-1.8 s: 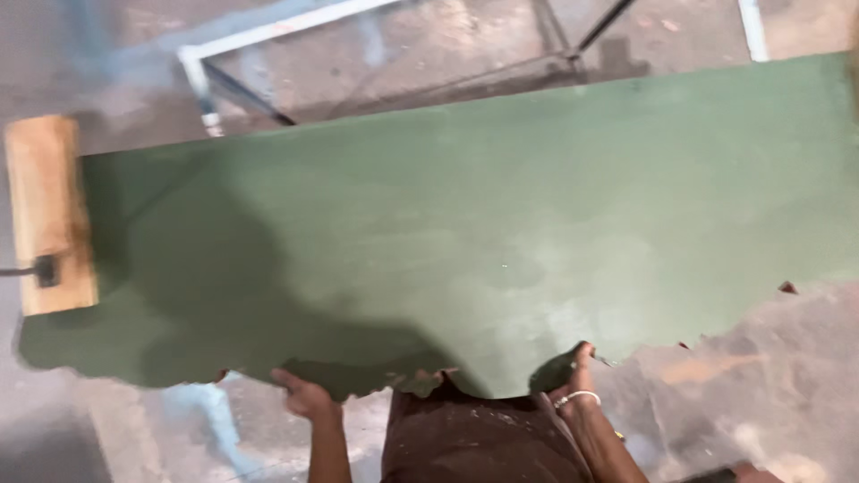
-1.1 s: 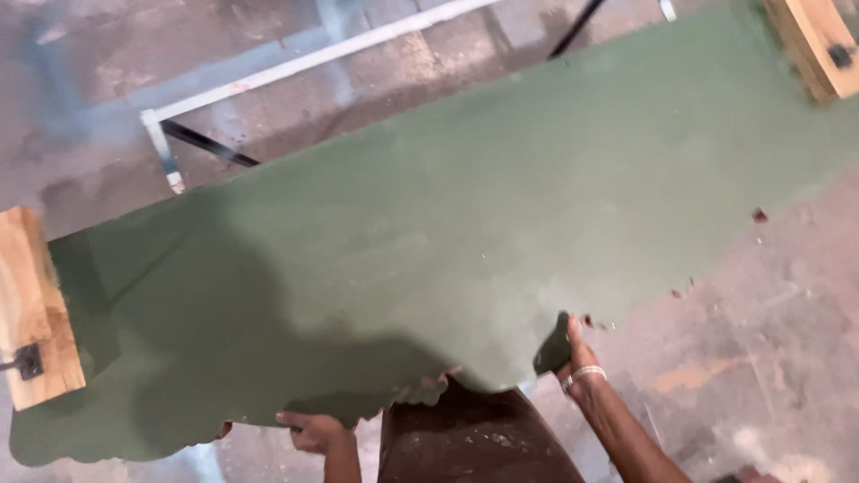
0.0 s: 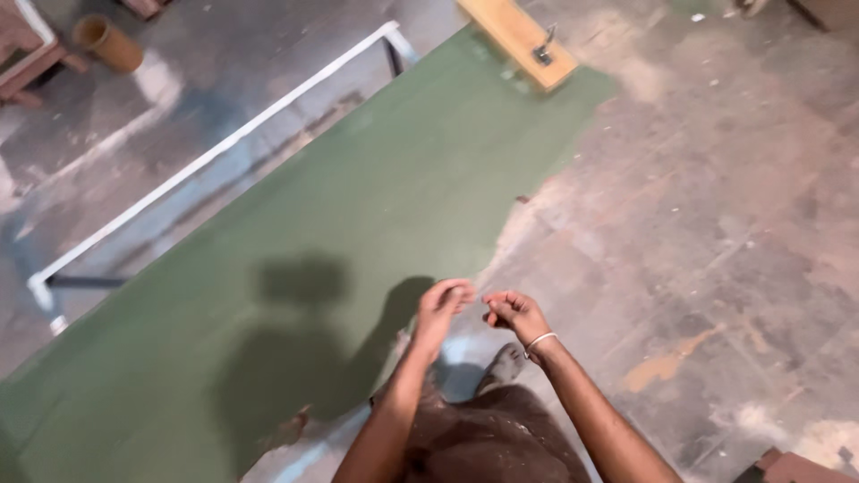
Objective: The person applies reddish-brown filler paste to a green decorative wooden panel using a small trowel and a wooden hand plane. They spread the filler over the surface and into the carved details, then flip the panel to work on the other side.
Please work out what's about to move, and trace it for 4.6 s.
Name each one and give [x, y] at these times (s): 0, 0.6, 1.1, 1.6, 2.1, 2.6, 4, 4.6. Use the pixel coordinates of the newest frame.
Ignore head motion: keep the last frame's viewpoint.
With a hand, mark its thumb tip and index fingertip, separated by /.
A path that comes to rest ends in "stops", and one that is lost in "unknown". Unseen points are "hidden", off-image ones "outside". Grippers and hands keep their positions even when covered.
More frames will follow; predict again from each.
left hand: [454, 289]/[461, 283] [675, 84]/[676, 90] outside outside outside outside outside outside
right hand: [495, 301]/[487, 301] [692, 89]/[679, 87] outside outside outside outside outside outside

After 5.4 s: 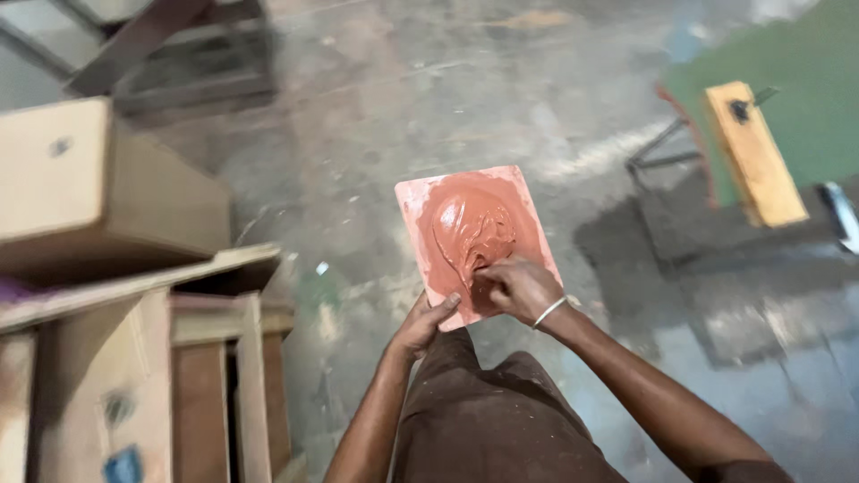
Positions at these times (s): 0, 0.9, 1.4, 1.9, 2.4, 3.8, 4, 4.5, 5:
square mixing board with reddish filler: [476, 241] [792, 147] outside outside outside outside stops
small flat filler scraper: [483, 272] [816, 179] outside outside [843, 97] [758, 149] [781, 180] [766, 173] [766, 202]
left hand: [455, 297]/[456, 277] [738, 155]/[725, 167] outside/[847, 121] outside/[851, 95] outside/[809, 92] [704, 149]/[701, 152] [704, 183]/[688, 181] [728, 182]/[717, 174] [722, 195]/[716, 193]
right hand: [496, 290]/[482, 274] [832, 192]/[828, 173] outside outside outside [785, 152]/[763, 141] [807, 178]/[780, 171] [793, 170]/[778, 160] [787, 196]/[769, 187]

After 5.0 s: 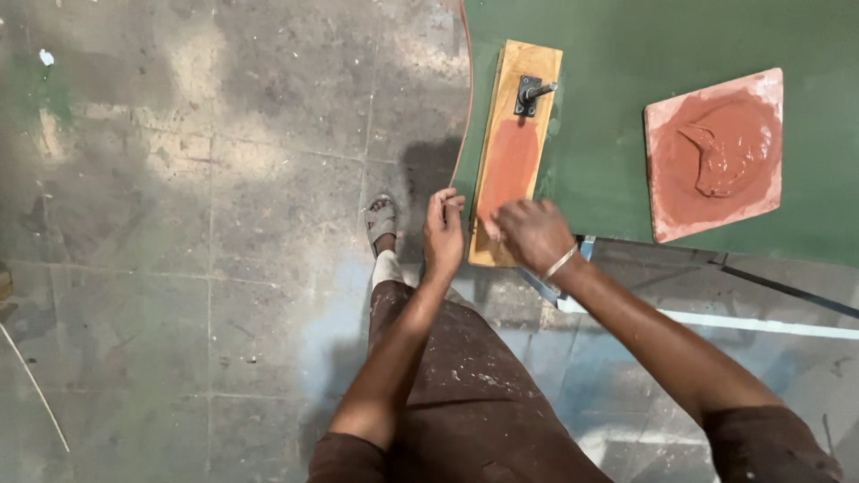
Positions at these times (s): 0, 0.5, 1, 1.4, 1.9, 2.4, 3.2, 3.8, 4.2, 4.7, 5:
small flat filler scraper: [493, 228] [505, 258] [475, 266] [511, 223] [510, 201] [520, 210] [514, 284] [516, 125] [496, 207] [525, 191] [535, 175]
left hand: [451, 199]/[454, 191] [447, 203]/[458, 203] [435, 217]/[449, 216] [446, 217]/[459, 217] [450, 221]/[461, 222] [462, 217]/[469, 216] [462, 217]/[466, 215] [462, 188]/[464, 185] [457, 158]/[462, 151] [471, 149]/[473, 150] [473, 149]/[475, 148]
right hand: [505, 235]/[495, 215] [520, 264]/[493, 245] [492, 276]/[483, 261] [527, 233]/[506, 214] [516, 213]/[516, 197] [538, 213]/[516, 198] [524, 287]/[515, 269] [526, 137]/[523, 117] [510, 217]/[502, 195] [548, 212]/[531, 178] [552, 189]/[538, 164]

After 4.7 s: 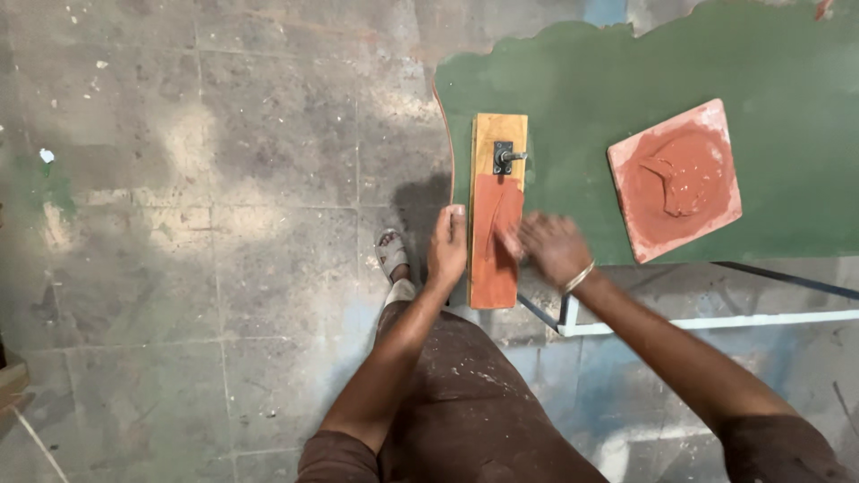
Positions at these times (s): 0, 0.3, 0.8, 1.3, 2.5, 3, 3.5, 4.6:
small flat filler scraper: [510, 240] [517, 226] [489, 248] [508, 235] [677, 209] [635, 211] [614, 208] [488, 271]
left hand: [457, 212]/[459, 210] [459, 212]/[460, 208] [454, 225]/[456, 223] [454, 251]/[455, 246] [538, 256]/[535, 249] [527, 235]/[530, 237] [458, 163]/[463, 174] [456, 128]/[444, 141]
right hand: [533, 256]/[514, 229] [534, 236]/[518, 215] [502, 251]/[495, 239] [530, 243]/[504, 228] [675, 224]/[678, 214] [639, 222]/[641, 213] [615, 222]/[612, 208] [482, 266]/[486, 268]

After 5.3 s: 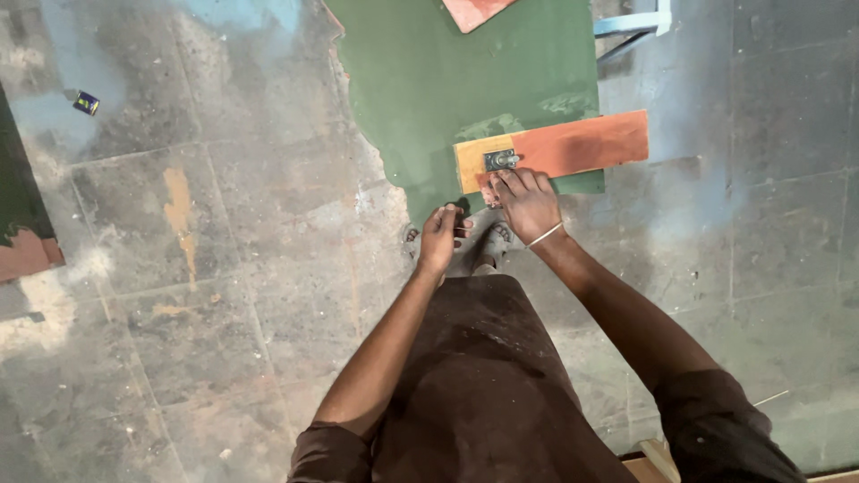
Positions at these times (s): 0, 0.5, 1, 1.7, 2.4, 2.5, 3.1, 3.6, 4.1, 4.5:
small flat filler scraper: [489, 189] [474, 193] [553, 176] [504, 200] [479, 217] [533, 197] [615, 153] [522, 198] [464, 155] [433, 165]
left hand: [449, 207]/[461, 214] [436, 206]/[454, 214] [448, 210]/[463, 219] [442, 207]/[457, 215] [427, 209]/[444, 217] [429, 211]/[446, 219] [471, 207]/[484, 220] [434, 176]/[451, 186] [405, 139]/[413, 160] [407, 126]/[413, 149]
right hand: [501, 200]/[494, 176] [488, 204]/[482, 182] [558, 188]/[547, 168] [505, 210]/[507, 195] [499, 232]/[487, 208] [530, 207]/[522, 191] [617, 168]/[626, 147] [526, 216]/[521, 196] [462, 165]/[473, 158] [440, 177]/[450, 165]

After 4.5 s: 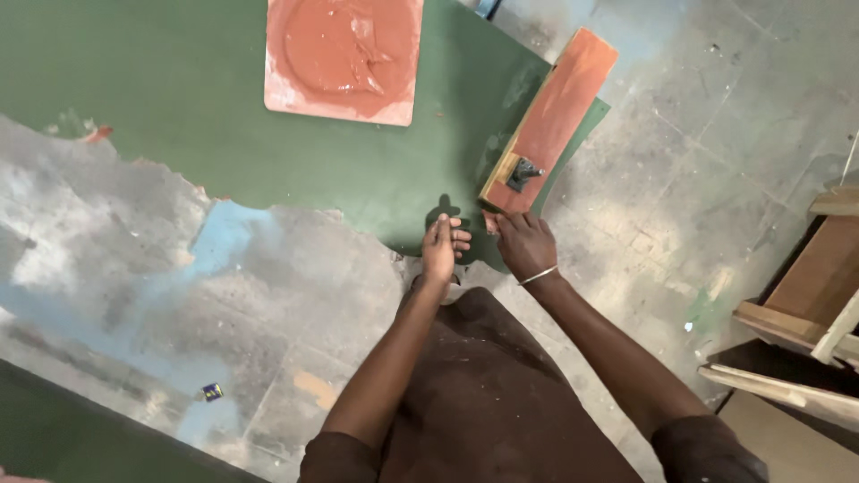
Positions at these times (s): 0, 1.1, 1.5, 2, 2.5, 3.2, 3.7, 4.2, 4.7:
small flat filler scraper: [491, 223] [514, 177] [496, 178] [492, 187] [471, 172] [479, 183] [496, 148] [516, 128] [516, 99]
left hand: [443, 213]/[459, 220] [437, 149]/[443, 171] [437, 147]/[441, 169] [425, 141]/[431, 163] [413, 150]/[427, 165] [415, 187]/[432, 187] [435, 172]/[450, 170] [438, 161]/[452, 155] [447, 148]/[459, 143]
right hand: [505, 225]/[503, 211] [505, 172]/[519, 166] [484, 186]/[502, 172] [485, 190]/[493, 181] [484, 169]/[477, 169] [493, 172]/[480, 179] [512, 148]/[498, 154] [530, 121]/[525, 123] [529, 98]/[516, 106]

